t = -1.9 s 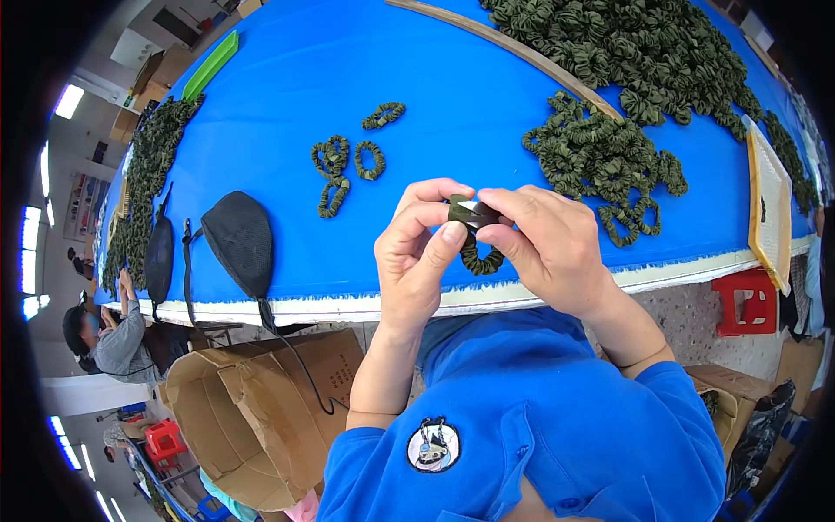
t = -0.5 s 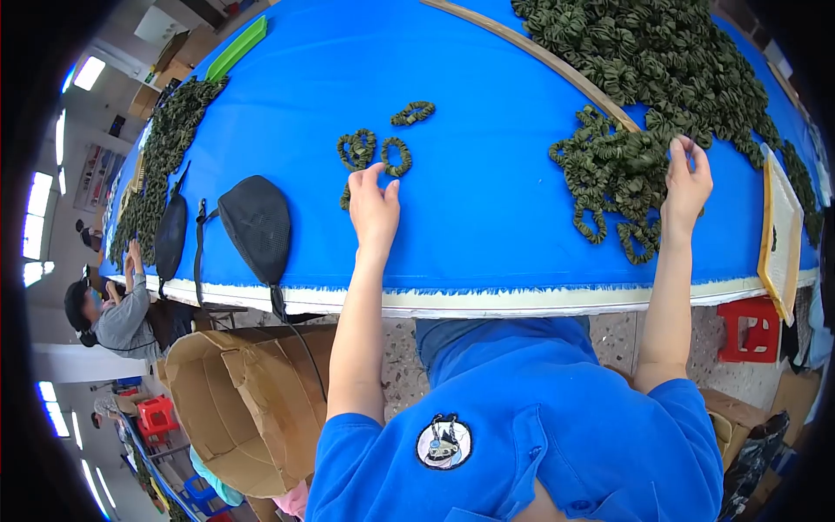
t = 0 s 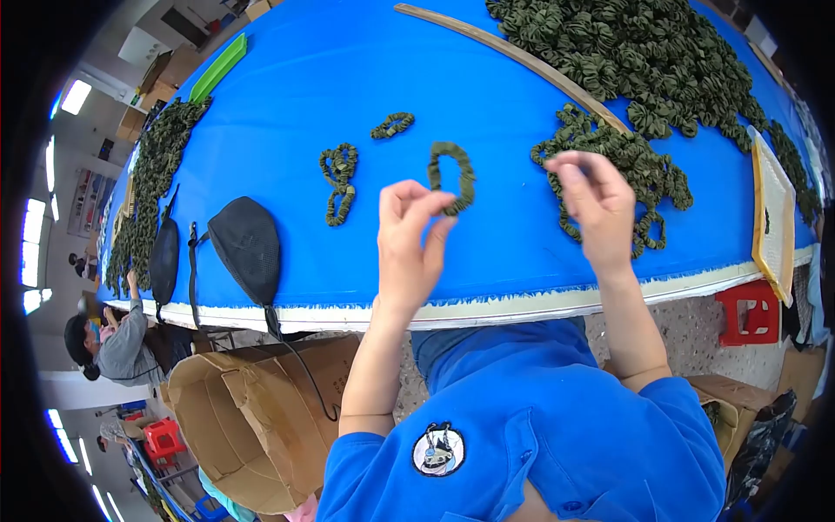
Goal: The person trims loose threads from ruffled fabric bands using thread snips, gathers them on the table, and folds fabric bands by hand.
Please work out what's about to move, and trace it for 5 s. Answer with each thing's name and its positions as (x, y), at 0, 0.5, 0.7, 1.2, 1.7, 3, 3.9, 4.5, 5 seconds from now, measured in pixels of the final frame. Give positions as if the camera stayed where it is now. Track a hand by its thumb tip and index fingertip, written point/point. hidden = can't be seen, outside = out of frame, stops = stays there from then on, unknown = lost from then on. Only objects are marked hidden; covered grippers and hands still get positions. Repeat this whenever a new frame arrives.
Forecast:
thread snips with red handle: hidden (547, 191) (547, 189) (508, 175) (491, 210) (529, 187) (620, 153) (648, 144) hidden
olive green ruffled fabric band: (451, 177) (492, 212) (493, 211) (470, 222) (478, 226) (478, 212) (492, 214) (634, 138) hidden
olive green ruffled fabric band: (339, 205) (339, 205) (339, 205) (339, 205) (339, 205) (339, 205) (339, 205) (341, 203) (465, 244)
left hand: (442, 219)/(446, 196) (476, 231)/(467, 205) (475, 229)/(471, 208) (460, 222)/(456, 198) (471, 223)/(469, 209) (465, 222)/(465, 205) (471, 230)/(471, 205) (353, 226)/(338, 213) (399, 206)/(394, 198)
right hand: (568, 169)/(562, 156) (511, 200)/(512, 176) (513, 193)/(512, 173) (498, 194)/(497, 168) (494, 221)/(493, 191) (513, 209)/(519, 185) (529, 195)/(536, 163) (635, 141)/(644, 137) (583, 156)/(583, 144)

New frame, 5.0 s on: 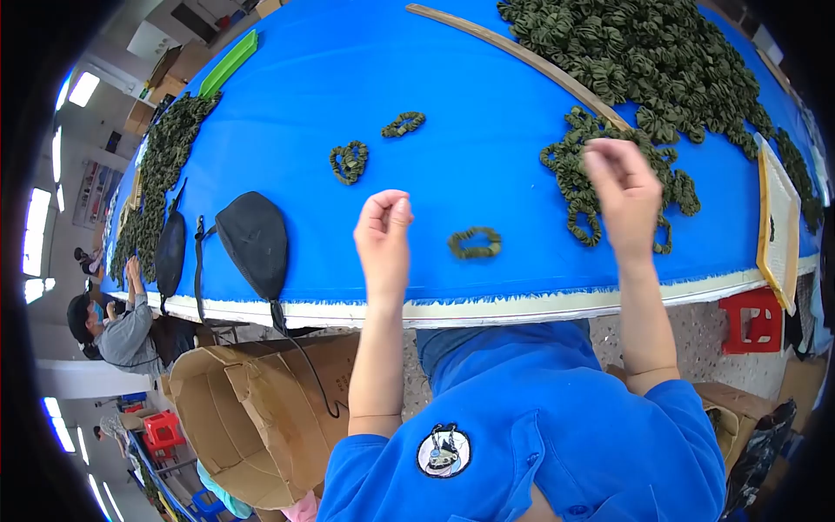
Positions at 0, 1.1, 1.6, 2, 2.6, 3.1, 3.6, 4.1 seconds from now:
thread snips with red handle: hidden (549, 195) (540, 227) (532, 218) (529, 207) (549, 191) (536, 204) (523, 218)
olive green ruffled fabric band: (475, 243) (518, 211) (499, 203) (514, 211) (522, 212) (533, 223) (508, 229) (513, 239)
left hand: (409, 204)/(404, 196) (479, 222)/(479, 197) (469, 218)/(478, 193) (484, 227)/(492, 200) (494, 224)/(498, 203) (499, 227)/(502, 209) (490, 227)/(500, 214) (493, 231)/(501, 213)
right hand: (593, 158)/(593, 147) (524, 211)/(520, 187) (526, 231)/(530, 199) (512, 232)/(522, 207) (527, 217)/(539, 198) (533, 204)/(533, 183) (512, 207)/(510, 200) (515, 231)/(521, 208)

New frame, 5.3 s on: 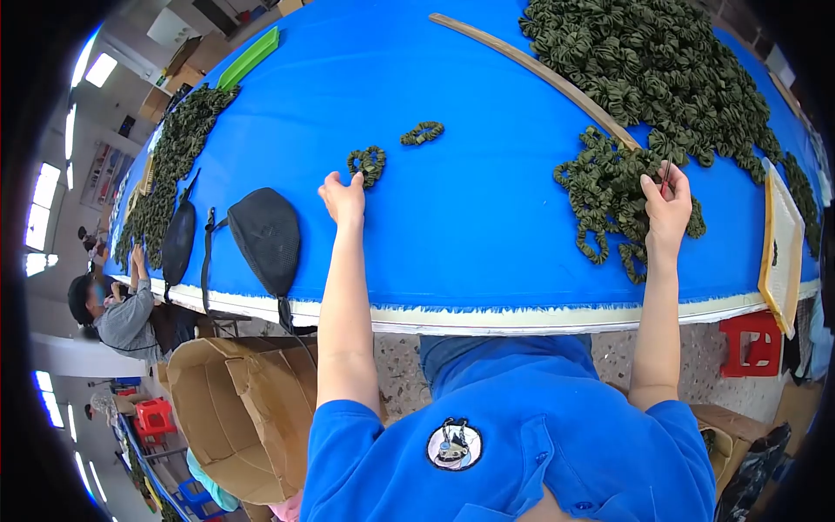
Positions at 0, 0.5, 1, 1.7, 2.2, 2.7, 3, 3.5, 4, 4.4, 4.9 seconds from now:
thread snips with red handle: (667, 181) (632, 188) (568, 203) (568, 192) (533, 222) (589, 178) (577, 206) (557, 256) (539, 238) (530, 240) (565, 231)
olive green ruffled fabric band: (361, 167) (393, 176) (521, 223) (527, 217) (530, 218) (532, 222) (537, 224) (519, 247) (527, 255) stops
left hand: (353, 173)/(334, 178) (377, 185)/(375, 186) (491, 229)/(492, 206) (486, 221)/(501, 206) (488, 221)/(507, 207) (488, 223)/(503, 206) (499, 237)/(508, 227) (495, 239)/(506, 228) (507, 252)/(517, 238) stops
right hand: (645, 176)/(657, 165) (634, 184)/(641, 169) (542, 221)/(544, 198) (548, 213)/(556, 189) (526, 233)/(536, 207) (559, 204)/(567, 185) (548, 226)/(549, 213) (520, 263)/(524, 239) (535, 253)/(537, 227) (535, 253)/(537, 229) (545, 240)/(546, 216)

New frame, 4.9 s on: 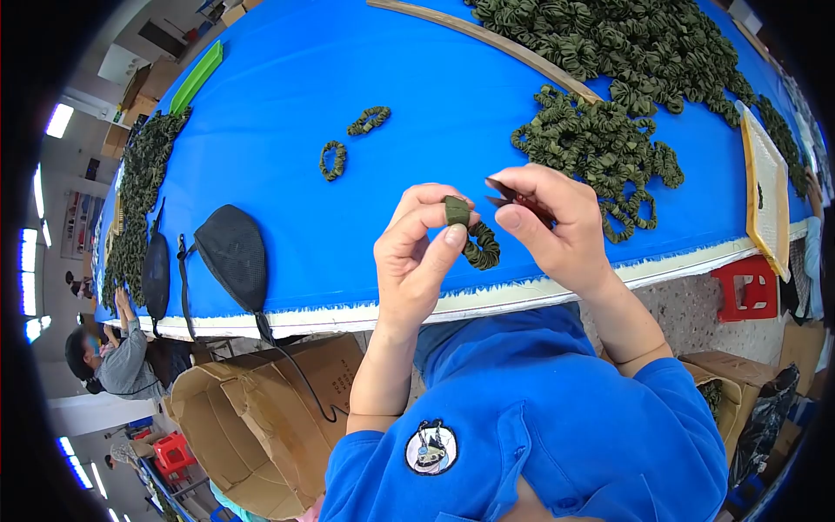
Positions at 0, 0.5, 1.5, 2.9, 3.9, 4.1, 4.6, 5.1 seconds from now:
thread snips with red handle: (518, 201) (517, 193) (514, 178) (480, 205) (533, 163) (500, 171) (479, 203) (486, 198)
olive green ruffled fabric band: (333, 161) (333, 161) (466, 193) (465, 220) (486, 206) (465, 203) (451, 199) (455, 202)
left hand: (463, 233)/(471, 220) (463, 222)/(467, 214) (461, 227)/(458, 207) (457, 221)/(458, 208) (458, 226)/(462, 213) (456, 222)/(459, 209) stops
right hand: (497, 215)/(494, 188) (486, 236)/(480, 203) (493, 190)/(486, 164) (486, 224)/(479, 185) (496, 184)/(491, 165) (488, 182)/(482, 164) (484, 220)/(483, 192) (488, 213)/(491, 193)

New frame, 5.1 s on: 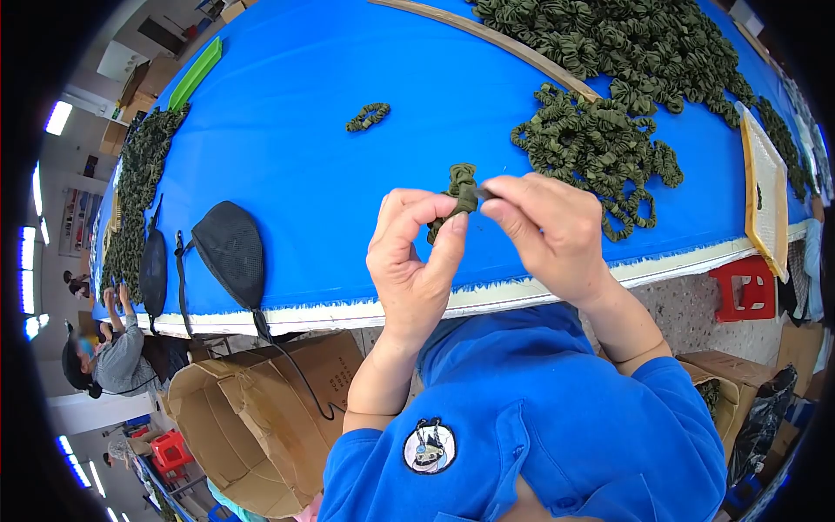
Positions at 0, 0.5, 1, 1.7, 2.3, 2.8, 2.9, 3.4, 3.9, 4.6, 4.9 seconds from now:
thread snips with red handle: (487, 194) (482, 203) (545, 165) (578, 270) (593, 353) (611, 347) (615, 345) (563, 295) (535, 174) (597, 138) (612, 130)
olive green ruffled fabric band: (455, 198) (451, 201) (448, 192) (516, 229) (575, 310) (569, 313) (570, 323) (549, 284) (519, 161) (567, 131) (597, 105)
left hand: (460, 225)/(454, 208) (461, 227)/(457, 211) (448, 223)/(441, 208) (505, 259)/(504, 240) (571, 338)/(581, 333) (539, 332)/(544, 323) (540, 340)/(547, 331) (532, 311)/(535, 297) (510, 186)/(510, 172) (432, 143)/(420, 127) (367, 127)/(359, 123)
right hand: (488, 209)/(492, 189) (487, 218)/(488, 197) (521, 196)/(520, 173) (563, 247)/(563, 230) (603, 324)/(610, 328) (613, 345)/(612, 339) (603, 360)/(607, 328) (561, 310)/(572, 283) (538, 186)/(541, 166) (580, 127)/(582, 114) (602, 118)/(610, 106)

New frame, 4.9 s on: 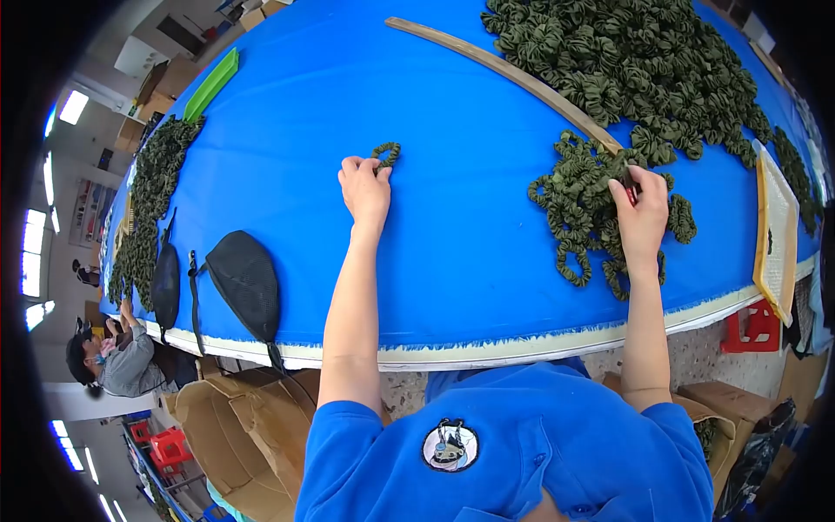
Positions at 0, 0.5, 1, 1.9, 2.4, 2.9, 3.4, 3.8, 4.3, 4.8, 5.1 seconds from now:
thread snips with red handle: (631, 194) (562, 235) (590, 230) (527, 276) (520, 277) (568, 296) (563, 240) (526, 269) (577, 233) (581, 239) (585, 240)
olive green ruffled fabric band: (385, 157) (513, 237) (531, 271) (507, 289) (509, 296) (515, 272) (511, 269) (514, 266) (518, 272) (525, 258) (523, 251)
left hand: (384, 171)/(376, 166) (504, 261)/(503, 247) (513, 290)/(514, 273) (497, 277)/(503, 265) (498, 282)/(504, 272) (494, 271)/(494, 251) (492, 278)/(501, 256) (493, 279)/(502, 257) (494, 282)/(491, 250) (447, 245)/(423, 212) (484, 256)/(467, 224)
right hand: (622, 181)/(632, 169) (530, 246)/(534, 209) (557, 240)/(556, 219) (524, 293)/(533, 270) (522, 285)/(529, 270) (524, 289)/(535, 265) (533, 246)/(534, 226) (520, 282)/(531, 260) (562, 254)/(577, 229) (544, 252)/(555, 225) (548, 252)/(557, 225)

